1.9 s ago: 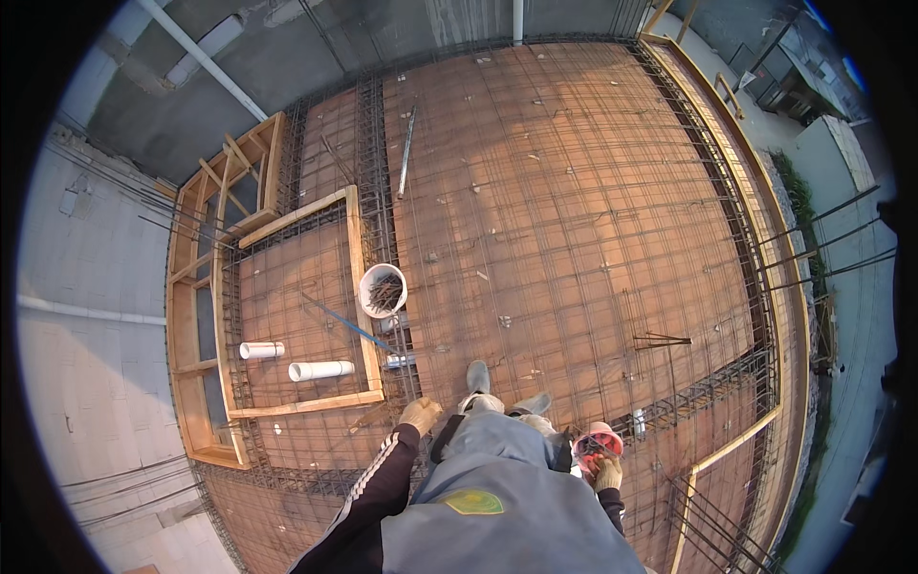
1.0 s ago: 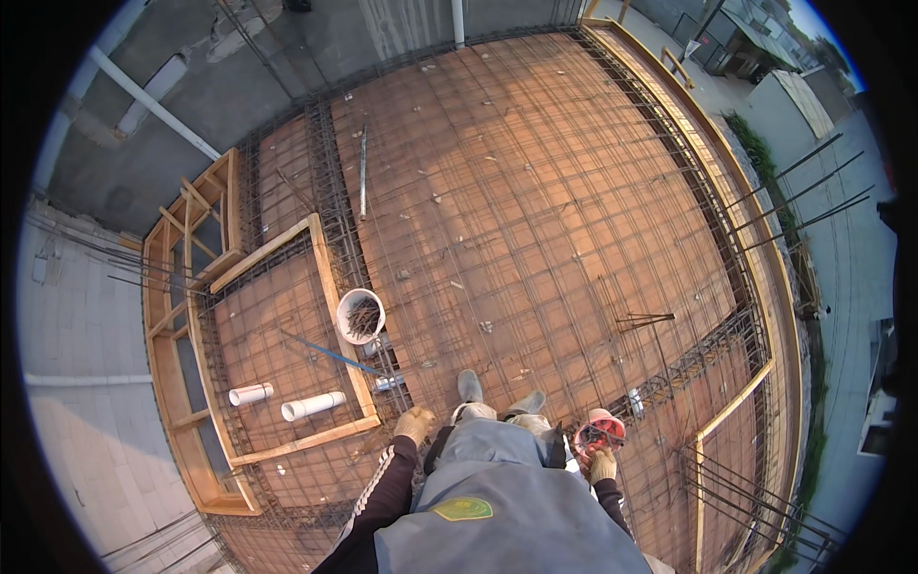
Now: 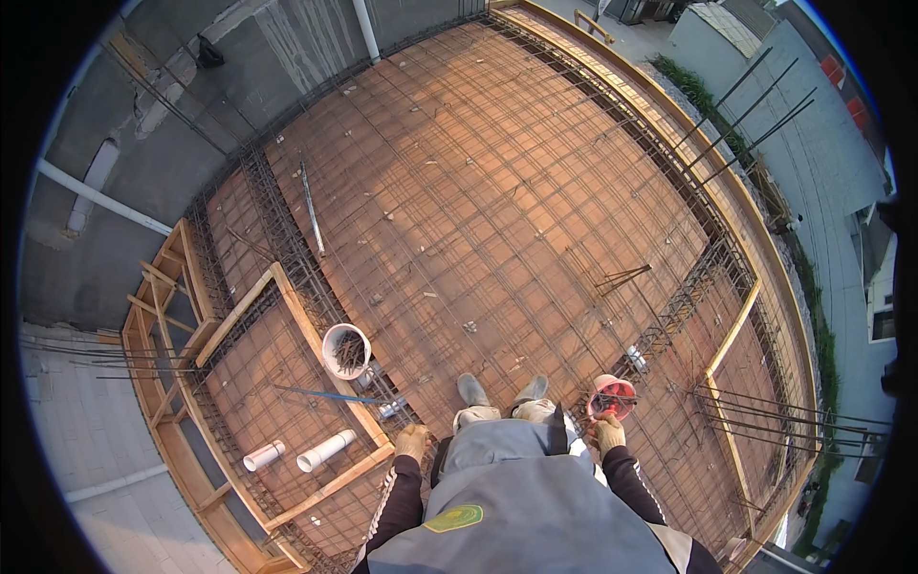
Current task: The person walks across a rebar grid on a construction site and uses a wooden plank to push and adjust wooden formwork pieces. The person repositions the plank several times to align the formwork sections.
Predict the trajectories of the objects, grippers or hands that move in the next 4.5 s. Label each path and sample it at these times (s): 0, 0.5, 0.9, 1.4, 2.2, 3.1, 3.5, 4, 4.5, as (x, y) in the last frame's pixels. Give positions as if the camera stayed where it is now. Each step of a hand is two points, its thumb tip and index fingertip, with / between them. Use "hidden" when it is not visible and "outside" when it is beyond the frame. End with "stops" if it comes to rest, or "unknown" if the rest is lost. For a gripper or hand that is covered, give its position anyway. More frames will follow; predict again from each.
left hand: (421, 425)/(426, 429) (415, 422)/(419, 425) (419, 422)/(421, 424) (423, 428)/(427, 429) (450, 402)/(450, 403) (489, 344)/(485, 347) (506, 351)/(501, 354) (477, 335)/(471, 335) (505, 342)/(500, 342)
right hand: (596, 424)/(594, 417) (589, 425)/(587, 421) (587, 429)/(584, 423) (594, 430)/(592, 423) (598, 444)/(597, 440) (543, 503)/(544, 500) (526, 508)/(526, 504) (517, 505)/(519, 502) (492, 515)/(494, 512)

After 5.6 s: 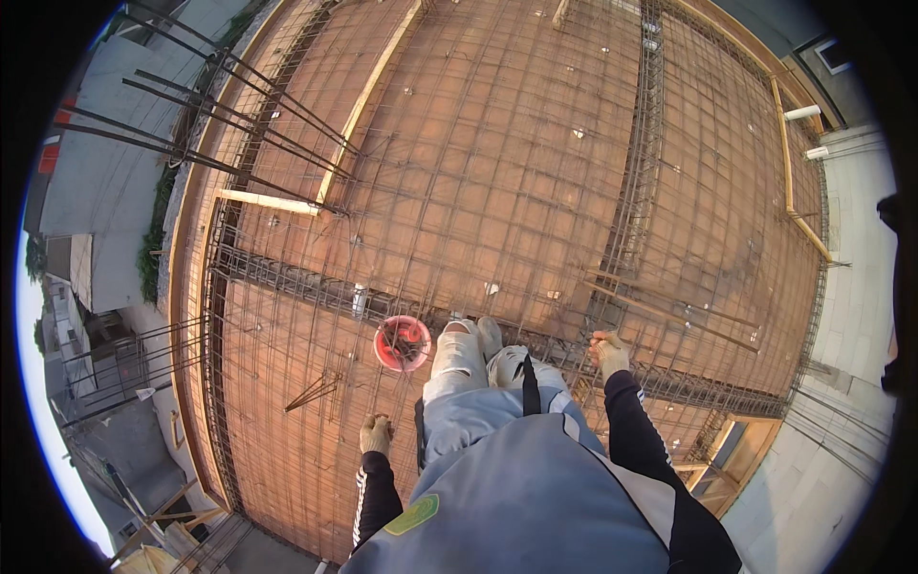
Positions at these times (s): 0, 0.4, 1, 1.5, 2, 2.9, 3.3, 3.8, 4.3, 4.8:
left hand: (383, 416)/(386, 417) (394, 342)/(395, 346) (402, 131)/(404, 136) (486, 130)/(485, 138) (511, 98)/(513, 104) (567, 50)/(571, 59) (661, 53)/(664, 62) (669, 50)/(672, 57) (688, 64)/(688, 64) (694, 65)/(692, 65)
right hand: (600, 340)/(596, 336) (596, 327)/(594, 324) (636, 249)/(632, 244) (681, 211)/(675, 207) (711, 172)/(704, 173) outside/(662, 1) outside outside outside outside

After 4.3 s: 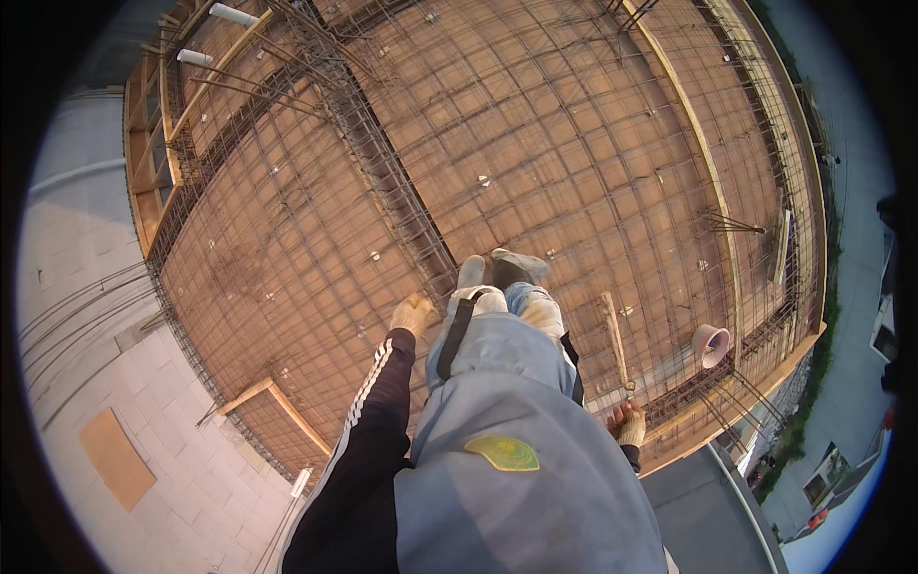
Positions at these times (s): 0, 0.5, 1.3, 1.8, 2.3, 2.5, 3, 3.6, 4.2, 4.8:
left hand: (427, 301)/(429, 305) (420, 307)/(424, 310) (406, 313)/(408, 316) (405, 319)/(407, 321) (397, 321)/(398, 322) (391, 313)/(391, 313) (380, 306)/(380, 308) (354, 281)/(353, 284) (448, 285)/(445, 287) (420, 276)/(417, 276)
right hand: (633, 403)/(632, 399) (633, 415)/(633, 409) (610, 423)/(605, 422) (619, 417)/(618, 413) (602, 414)/(601, 409) (584, 419)/(582, 417) (565, 419)/(565, 414) (547, 439)/(546, 435) (585, 378)/(581, 373) (604, 306)/(591, 315)

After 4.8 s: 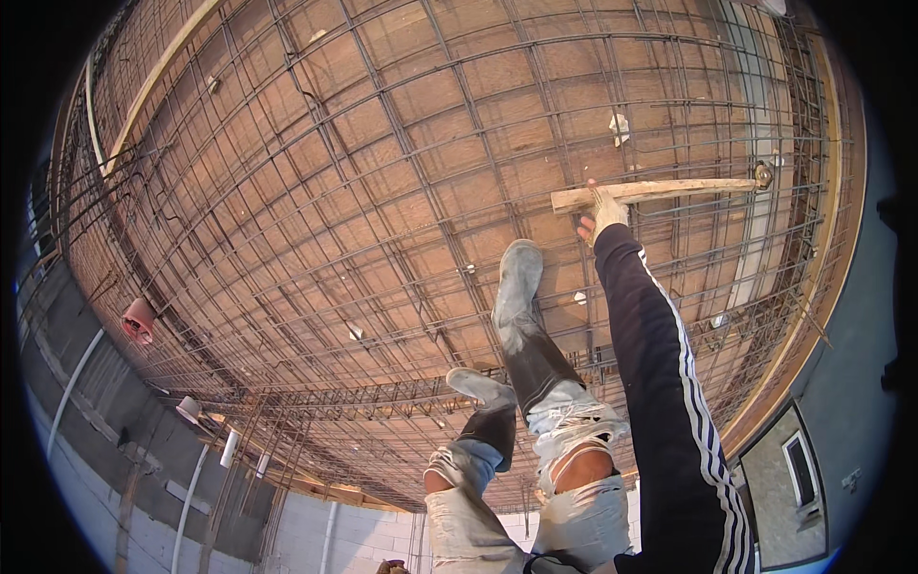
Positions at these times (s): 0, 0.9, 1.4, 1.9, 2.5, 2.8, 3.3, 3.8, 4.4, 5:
wooden stick with round metal tip: (660, 189) (775, 283) (711, 66) hidden hidden hidden hidden hidden hidden hidden
left hand: (400, 561)/(400, 561) (372, 539)/(378, 537) (297, 491)/(309, 492) (112, 372)/(122, 372) unknown
right hand: (591, 184)/(602, 200) (716, 321)/(718, 318) (706, 476)/(756, 449) unknown

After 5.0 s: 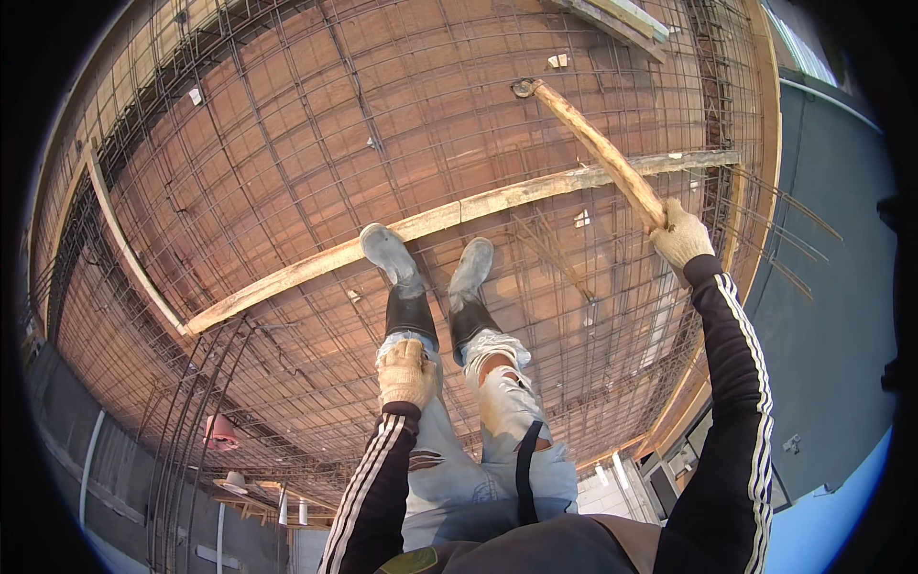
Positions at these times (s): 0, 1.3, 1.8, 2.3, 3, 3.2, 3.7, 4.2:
wooden stick with round metal tip: (602, 152) (644, 209) (626, 131) (613, 104) (650, 174) (640, 164) (636, 154) (616, 147)
right hand: (656, 231)/(667, 216) (652, 250)/(655, 259) (643, 204)/(656, 203) (653, 154)/(660, 144) (655, 215)/(666, 222) (641, 191)/(646, 200) (637, 174)/(641, 185) (625, 168)/(620, 179)

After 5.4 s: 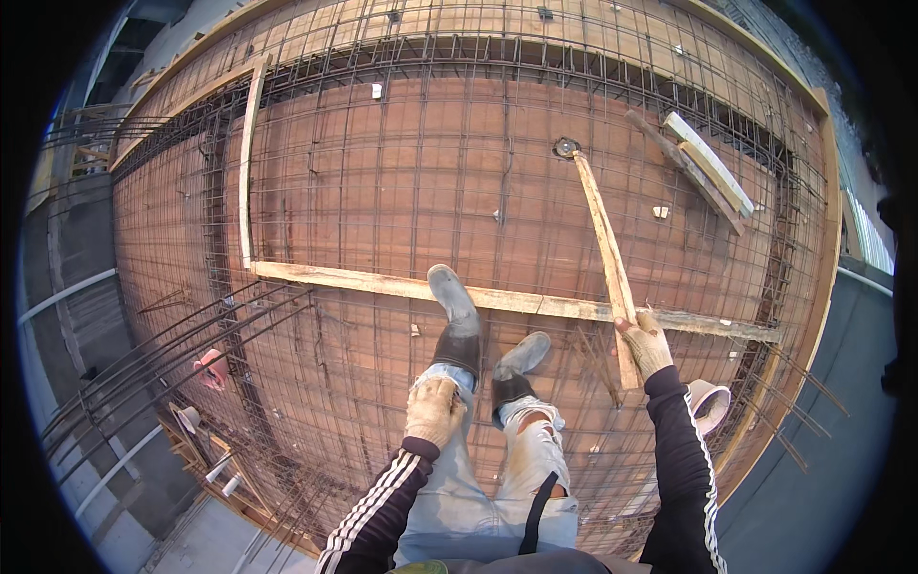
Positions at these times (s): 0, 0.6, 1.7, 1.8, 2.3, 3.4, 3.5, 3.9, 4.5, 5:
wooden stick with round metal tip: (608, 258) (539, 170) (555, 201) (554, 209) (506, 240) (456, 234) (451, 231) (432, 209) (429, 219) (475, 250)
left hand: (459, 403)/(452, 389) (439, 379)/(437, 368) (443, 389)/(441, 377) (445, 383)/(443, 371) stops
right hand: (621, 318)/(624, 322) (541, 183)/(545, 196) (565, 235)/(576, 250) (565, 254)/(576, 267) (523, 283)/(530, 295) (470, 273)/(480, 285) (462, 266)/(472, 280) (438, 225)/(439, 242) (445, 234)/(436, 256) (488, 290)/(489, 307)

